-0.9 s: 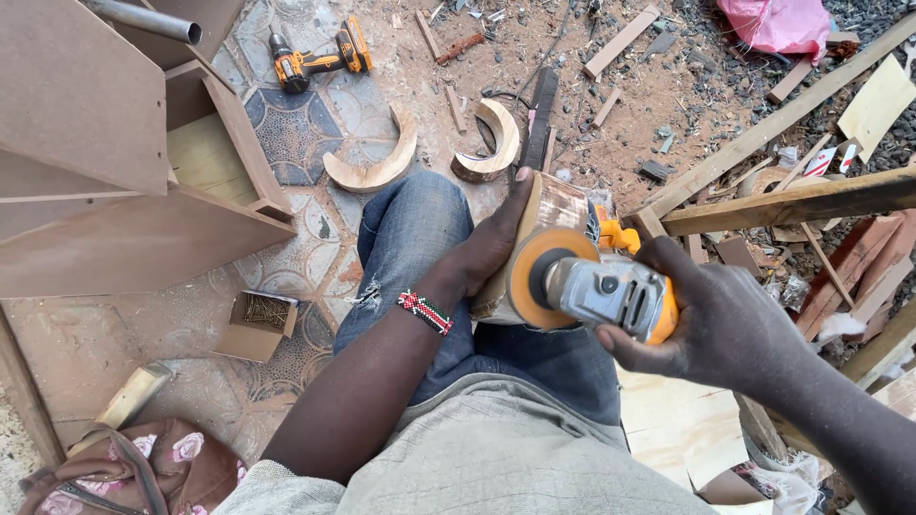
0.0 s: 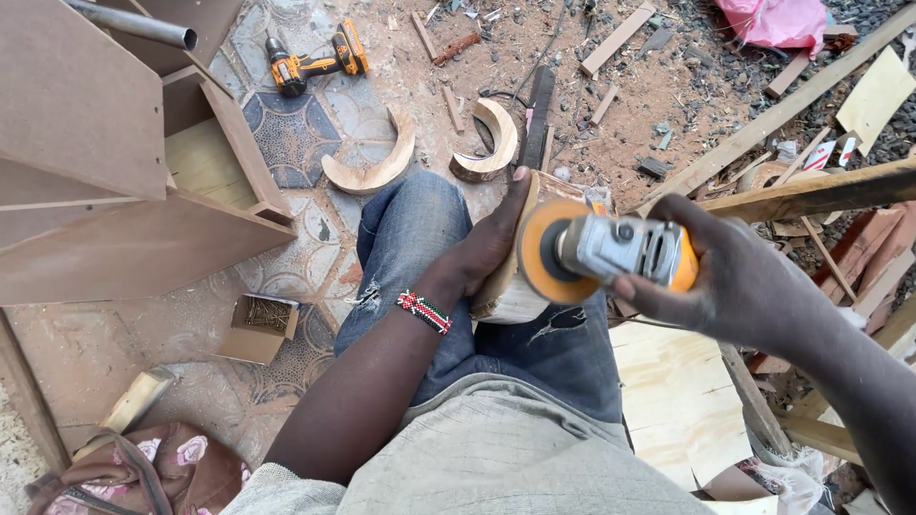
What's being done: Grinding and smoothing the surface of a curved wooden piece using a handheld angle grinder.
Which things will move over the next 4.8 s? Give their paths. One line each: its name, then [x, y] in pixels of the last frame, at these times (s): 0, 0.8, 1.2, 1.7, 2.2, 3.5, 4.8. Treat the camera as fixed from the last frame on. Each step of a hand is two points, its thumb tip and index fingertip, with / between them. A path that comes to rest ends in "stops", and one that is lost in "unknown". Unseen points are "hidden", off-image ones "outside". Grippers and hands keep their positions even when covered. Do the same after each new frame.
orange and silver angle grinder: [615, 252] [601, 277] [589, 300] [588, 282] [591, 292] [631, 265] [622, 281]
curved wooden piece with bark patches: [521, 240] [542, 214] [542, 225] [544, 215] [546, 224] [530, 242] [530, 239]
right hand: [620, 297]/[645, 260] [606, 328]/[630, 263] [595, 348]/[614, 272] [596, 327]/[618, 263] [596, 338]/[618, 273] [635, 310]/[658, 267] [623, 329]/[646, 277]

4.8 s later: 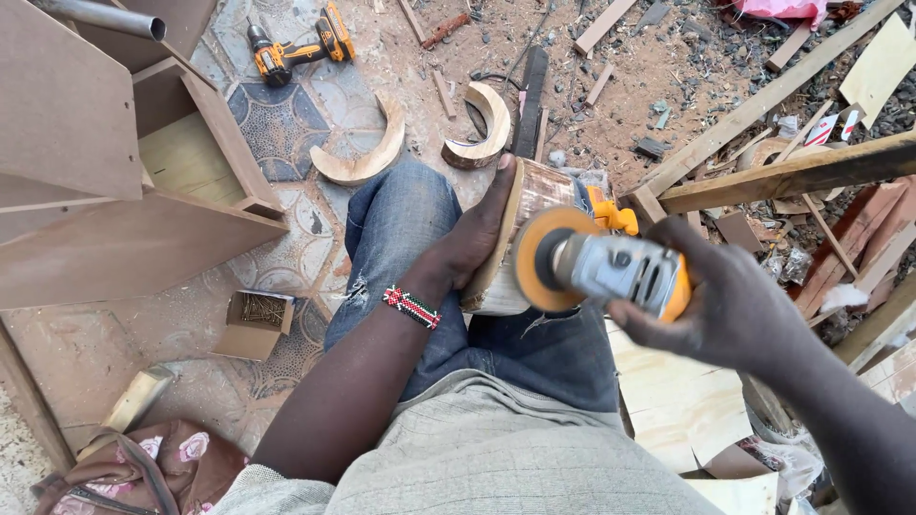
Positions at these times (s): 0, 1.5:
orange and silver angle grinder: [613, 269] [591, 256]
curved wooden piece with bark patches: [517, 229] [498, 238]
right hand: [614, 319]/[638, 264] [590, 312]/[629, 242]

